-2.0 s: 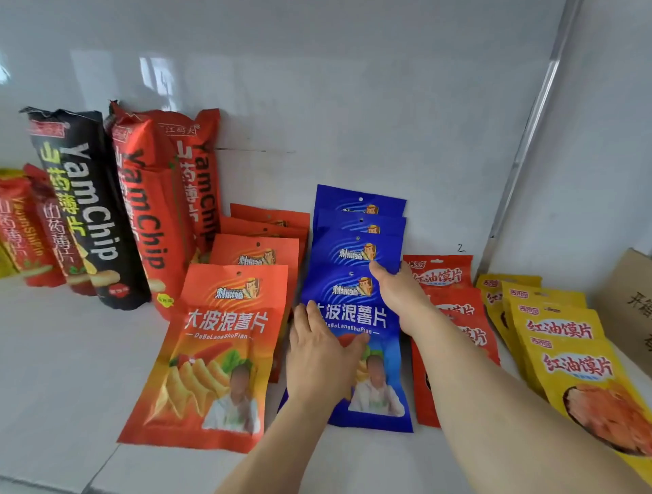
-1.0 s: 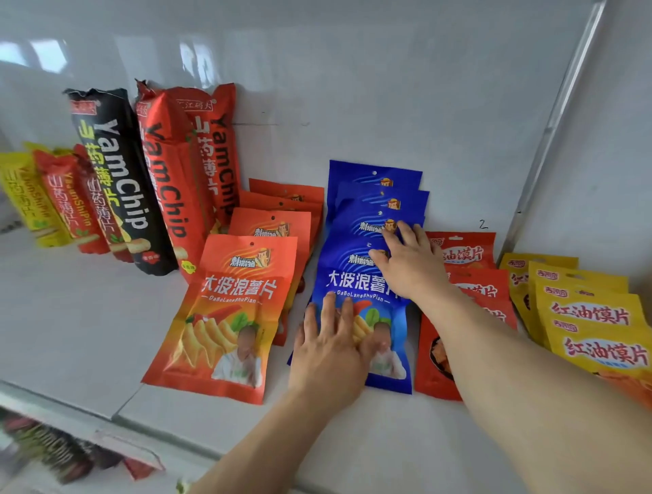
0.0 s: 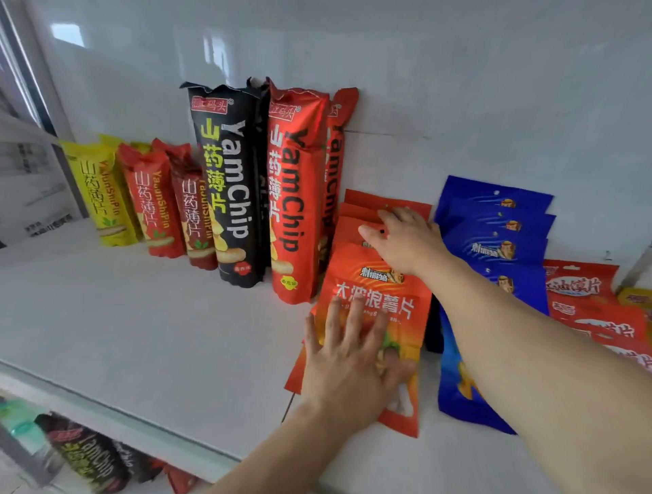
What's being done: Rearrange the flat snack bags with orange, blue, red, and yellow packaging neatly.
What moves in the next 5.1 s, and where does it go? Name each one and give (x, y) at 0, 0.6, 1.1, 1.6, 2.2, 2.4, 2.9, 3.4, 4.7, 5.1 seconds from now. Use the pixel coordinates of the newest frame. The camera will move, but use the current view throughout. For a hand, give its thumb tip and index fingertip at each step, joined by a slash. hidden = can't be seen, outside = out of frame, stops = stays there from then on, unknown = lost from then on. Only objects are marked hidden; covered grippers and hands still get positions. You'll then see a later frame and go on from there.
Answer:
orange flat potato chip bag: (367, 334) (367, 315) (368, 313) (364, 319) stops
tall red YamChip bag: (334, 173) (334, 173) (334, 173) (334, 173) (332, 161) (334, 158) hidden hidden hidden hidden
tall black YamChip bag: (230, 185) (230, 185) (230, 185) (230, 185) (230, 185) (230, 185) (230, 185) (230, 185) (264, 195) (263, 197)
tall black YamChip bag: (262, 173) (262, 173) (262, 173) (262, 173) (262, 173) (262, 173) (262, 173) hidden (234, 168) (228, 167)
left hand: (411, 355)/(386, 301) (396, 326)/(379, 286) (394, 322)/(378, 287) (307, 253)/(254, 230) (318, 266)/(268, 226) (320, 266)/(268, 229) (272, 239)/(241, 228) (178, 151)/(167, 142) (239, 78)/(257, 75) (241, 83)/(251, 93)
right hand: (363, 225)/(381, 209) (363, 234)/(382, 208) (365, 235)/(387, 208) (339, 185)/(359, 169) (331, 106)/(330, 136) (333, 118)/(330, 134) (359, 110)/(345, 145) (259, 198)/(287, 207) (217, 259)/(274, 258) (219, 261)/(273, 259)

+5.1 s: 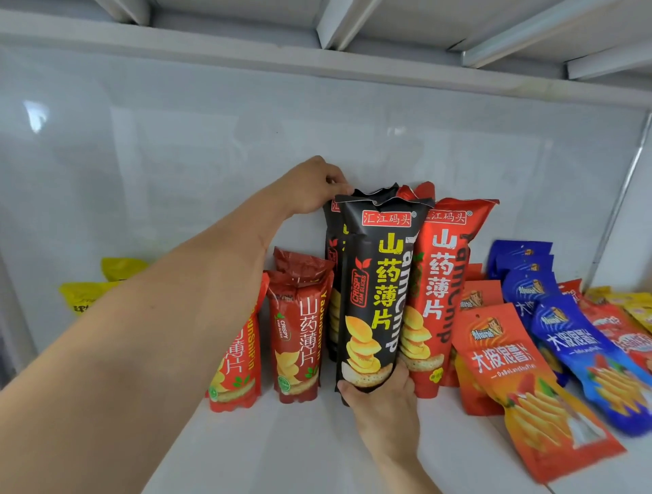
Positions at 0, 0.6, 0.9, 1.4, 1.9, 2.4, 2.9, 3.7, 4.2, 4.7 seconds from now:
small bright red yam chip bag: (236, 356) (236, 356) (236, 356) (236, 356) (236, 356) (236, 356) (236, 356) (236, 333) (239, 335) (245, 335)
left hand: (351, 185)/(346, 192) (351, 187)/(336, 193) (337, 163)/(325, 183) (301, 247)/(301, 245) (297, 262)/(295, 260) (290, 257)/(297, 256) (252, 239)/(249, 237) (229, 267)/(230, 262) (224, 269)/(227, 259) (67, 209)/(73, 205)
right hand: (340, 382)/(395, 355) (341, 376)/(395, 347) (338, 380)/(397, 352) (282, 393)/(324, 349) (276, 376)/(326, 346) (279, 375)/(329, 345) (244, 400)/(288, 369) (212, 387)/(263, 363) (228, 390)/(265, 357) (116, 421)/(173, 372)

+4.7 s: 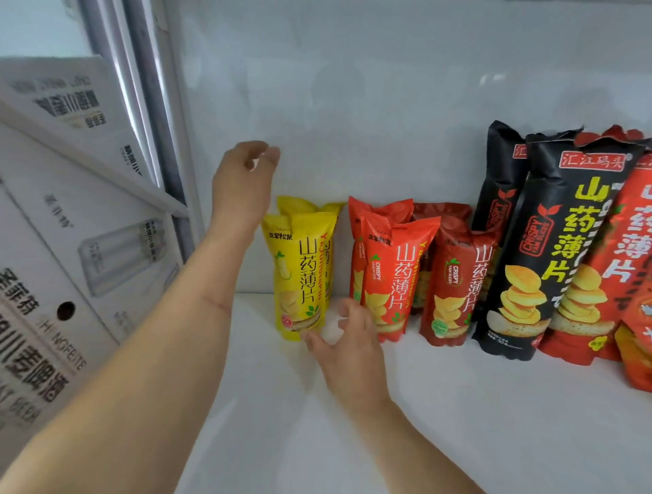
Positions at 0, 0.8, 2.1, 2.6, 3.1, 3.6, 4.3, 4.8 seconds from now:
tall red YamChip bag: (611, 255) (611, 255) (611, 255) (611, 255) (611, 255) (611, 255) (620, 241) (614, 240)
tall black YamChip bag: (550, 250) (550, 250) (550, 250) (550, 250) (550, 250) (552, 243) (590, 254) (556, 249)
small dark red yam chip bag: (458, 283) (458, 283) (458, 283) (462, 281) (460, 276) (455, 266) stops
left hand: (273, 147)/(268, 145) (281, 269)/(305, 281) (367, 307)/(371, 310) (456, 305)/(425, 289) (466, 279)/(430, 273) (601, 234)/(537, 202) outside/(607, 141) (648, 205)/(610, 175)
right hand: (301, 331)/(337, 300) (287, 325)/(318, 297) (410, 339)/(414, 317) (477, 342)/(471, 316) (463, 344)/(456, 316) (519, 340)/(542, 317) (589, 336)/(606, 330) (576, 326)/(612, 309)

